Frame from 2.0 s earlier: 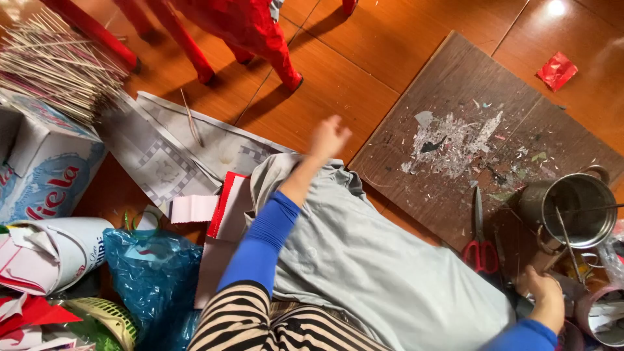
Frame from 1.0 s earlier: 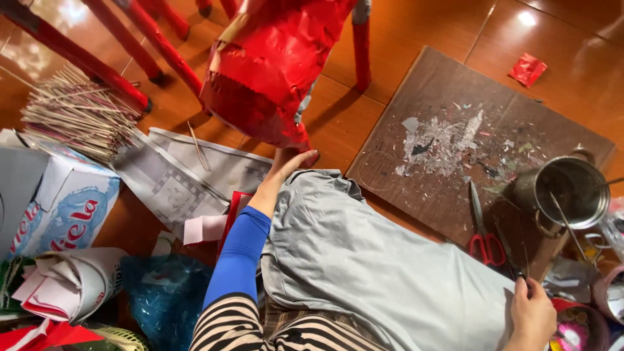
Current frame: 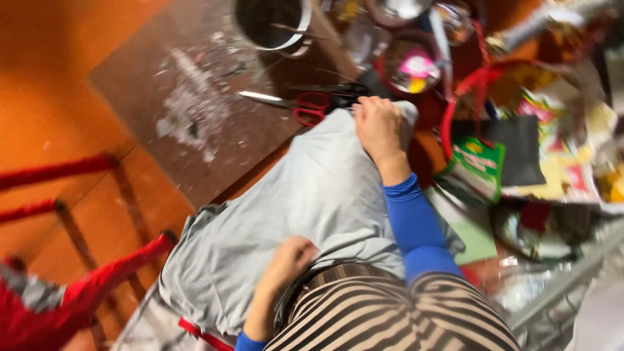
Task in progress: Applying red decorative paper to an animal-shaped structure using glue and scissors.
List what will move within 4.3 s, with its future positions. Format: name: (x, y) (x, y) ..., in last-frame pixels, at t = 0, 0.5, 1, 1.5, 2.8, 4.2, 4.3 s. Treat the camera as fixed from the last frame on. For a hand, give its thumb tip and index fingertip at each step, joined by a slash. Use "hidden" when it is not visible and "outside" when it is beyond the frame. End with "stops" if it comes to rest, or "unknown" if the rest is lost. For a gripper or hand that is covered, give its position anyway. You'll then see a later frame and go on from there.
black-handled scissors: (339, 93) (324, 83) stops
stack of red and white paper strips: (200, 333) (200, 333) (200, 333) (200, 333) outside (161, 169) (149, 174)
left hand: (312, 251)/(311, 249) (254, 237)/(257, 219) (202, 252)/(217, 224) outside outside (166, 179)/(140, 182) (165, 172)/(144, 169)
right hand: (358, 106)/(360, 102) (322, 145)/(328, 146) (220, 272)/(198, 265) (237, 225)/(234, 219) (225, 228)/(213, 220) (306, 71)/(307, 64) (325, 45)/(331, 40)

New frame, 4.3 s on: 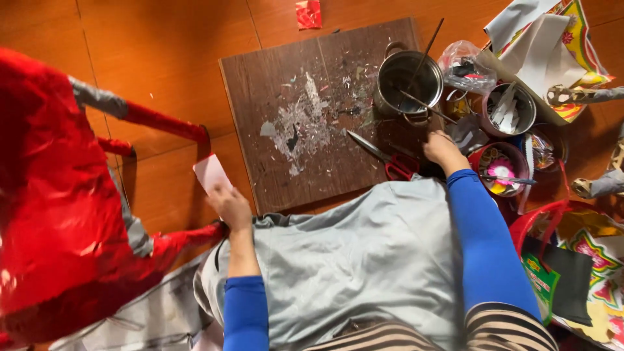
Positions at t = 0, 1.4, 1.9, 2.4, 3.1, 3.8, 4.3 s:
glue applicator stick: (427, 107) (422, 101) (395, 103) (397, 104) (345, 148) (264, 169) (278, 209)
stack of red and white paper strips: (213, 176) (220, 161) (219, 167) (222, 165) (218, 174) stops
red paper strip with white back: hidden hidden hidden (228, 168) (278, 167) (272, 165) (283, 164)
left hand: (234, 187)/(220, 178) (233, 176)/(207, 176) (223, 178)/(213, 178) (217, 171)/(212, 172) (273, 181)/(272, 176) (270, 173)/(277, 184) (282, 179)/(284, 180)
right hand: (421, 144)/(426, 142) (415, 119)/(415, 116) (401, 131)/(405, 123) (404, 136)/(402, 131) (354, 170)/(347, 155) (293, 192)/(279, 177) (312, 230)/(301, 218)

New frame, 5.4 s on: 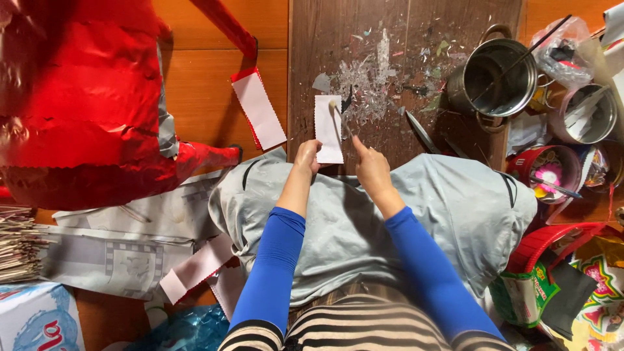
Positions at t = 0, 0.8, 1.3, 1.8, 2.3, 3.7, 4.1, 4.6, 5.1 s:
glue applicator stick: (343, 121) (353, 117) (346, 181) (508, 98) (484, 113) stops
red paper strip with white back: (329, 129) (329, 132) (329, 127) (336, 133) (342, 170) (261, 230) (221, 265) (214, 275) (208, 259)
left hand: (320, 141)/(322, 143) (322, 143)/(326, 144) (322, 141)/(326, 141) (327, 141)/(335, 142) (300, 163)/(312, 163) (255, 240)/(245, 229) (189, 269)/(166, 265) (202, 256)/(187, 262) (183, 244)/(182, 234)
right hand: (363, 158)/(355, 134) (371, 158)/(360, 134) (372, 212)/(366, 199) (505, 139)/(504, 127) (353, 184)/(344, 178) (267, 224)/(265, 215) (228, 248)/(225, 235) (222, 267)/(217, 258) (220, 252)/(225, 240)

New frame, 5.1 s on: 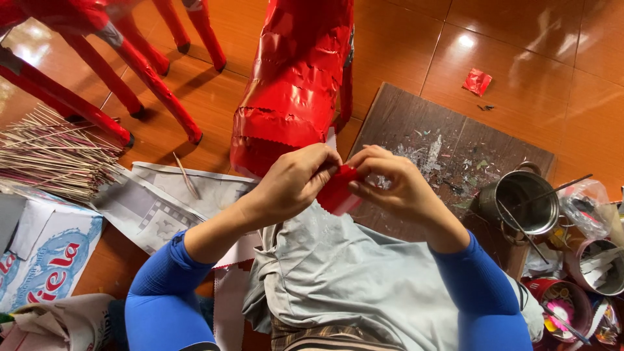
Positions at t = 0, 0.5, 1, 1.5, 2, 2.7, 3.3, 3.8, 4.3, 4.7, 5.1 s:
red paper horse figure: (295, 83) (295, 83) (295, 83) (295, 83) (295, 83) (295, 83) (276, 77) (257, 62) (253, 70) (266, 65) (266, 65)
red paper strip with white back: (339, 190) (306, 22) outside outside outside hidden hidden hidden hidden hidden hidden
red paper strip with white back: hidden hidden hidden hidden hidden hidden (337, 116) (337, 116) (332, 121) (326, 130) (318, 140)
left hand: (333, 171)/(337, 164) outside outside outside outside (264, 7)/(278, 2) (262, 96)/(270, 91) (257, 119)/(259, 112) (247, 157)/(245, 151) (301, 181)/(303, 181) (323, 160)/(321, 158)
right hand: (349, 189)/(355, 183) (371, 26)/(368, 19) outside outside outside (356, 9)/outside (313, 175)/(309, 157) (296, 173)/(292, 158) (321, 164)/(319, 154) (331, 167)/(330, 163) (329, 177)/(328, 176)

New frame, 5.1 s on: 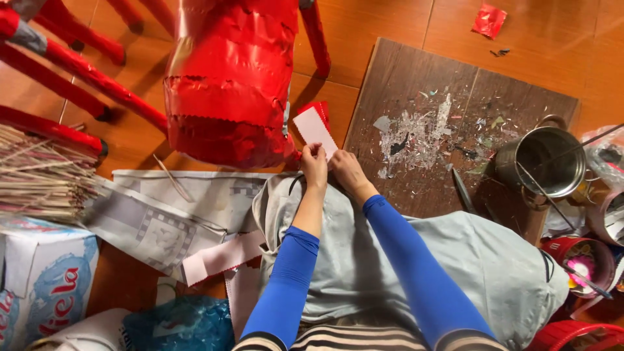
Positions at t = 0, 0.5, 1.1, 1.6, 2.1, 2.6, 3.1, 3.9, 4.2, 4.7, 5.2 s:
glue applicator stick: (546, 195) (546, 195) (546, 195) (551, 178) (515, 171) (380, 166) (368, 167) (388, 164) (375, 146) (399, 156) (384, 181)
stack of red and white paper strips: (318, 113) (313, 128) stops
red paper strip with white back: (315, 132) (314, 137) (376, 144) (393, 155) (393, 156) (366, 155) (364, 151) (371, 155) (370, 156) (374, 156) (376, 157)
left hand: (323, 147)/(321, 144) (323, 149)/(319, 147) (361, 155)/(366, 155) (369, 161)/(373, 153) (377, 163)/(380, 157) (360, 165)/(363, 161) (360, 166)/(362, 169) (361, 166)/(365, 170) stops
right hand: (332, 166)/(330, 164) (332, 163)/(331, 162) (429, 180)/(421, 172) (550, 204)/(553, 191) (506, 194)/(497, 188) (400, 205)/(392, 181) (383, 199)/(379, 180) (398, 198)/(398, 183) (382, 188)/(381, 164) (405, 192)/(402, 175) (401, 214)/(393, 195)

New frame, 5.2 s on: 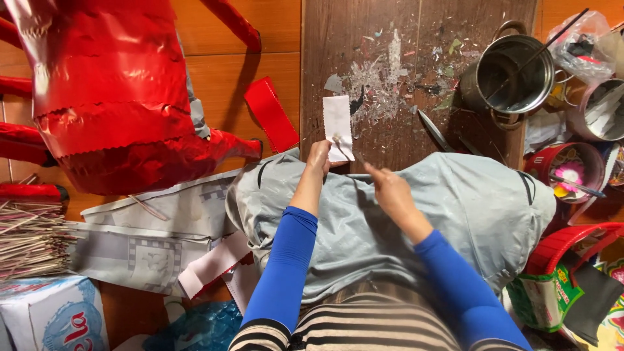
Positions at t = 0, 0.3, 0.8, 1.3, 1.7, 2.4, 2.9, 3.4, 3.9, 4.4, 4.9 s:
red paper horse figure: (112, 88) (112, 88) (112, 88) (112, 88) (112, 88) (112, 88) (156, 102) (111, 113) (138, 193) outside outside
glue applicator stick: (351, 152) (368, 109) (487, 107) (505, 107) stops
red paper strip with white back: (338, 128) (338, 131) (336, 148) (341, 158) (356, 165) (350, 166) (365, 170) (370, 162) (335, 173) (232, 249) (96, 240)
gray printed paper sheets: (151, 239) (151, 239) (151, 239) (151, 239) (138, 265) (120, 320) (107, 346) stops
left hand: (331, 142)/(338, 142) (331, 145)/(338, 144) (327, 152)/(336, 150) (257, 166)/(262, 163) (216, 219)/(198, 206) (190, 288)/(186, 288) (252, 155)/(233, 142) (222, 176)/(202, 161) (240, 243)/(238, 237) (241, 329)/(188, 308) (15, 267)/outside
right hand: (376, 181)/(363, 165) (383, 145)/(371, 124) (479, 116)/(475, 116) (358, 164)/(357, 159) (370, 162)/(372, 157) (362, 170)/(359, 164) (376, 173)/(373, 167) (379, 171)/(377, 165) (348, 173)/(348, 168) (242, 248)/(237, 245) (172, 227)/(168, 218)

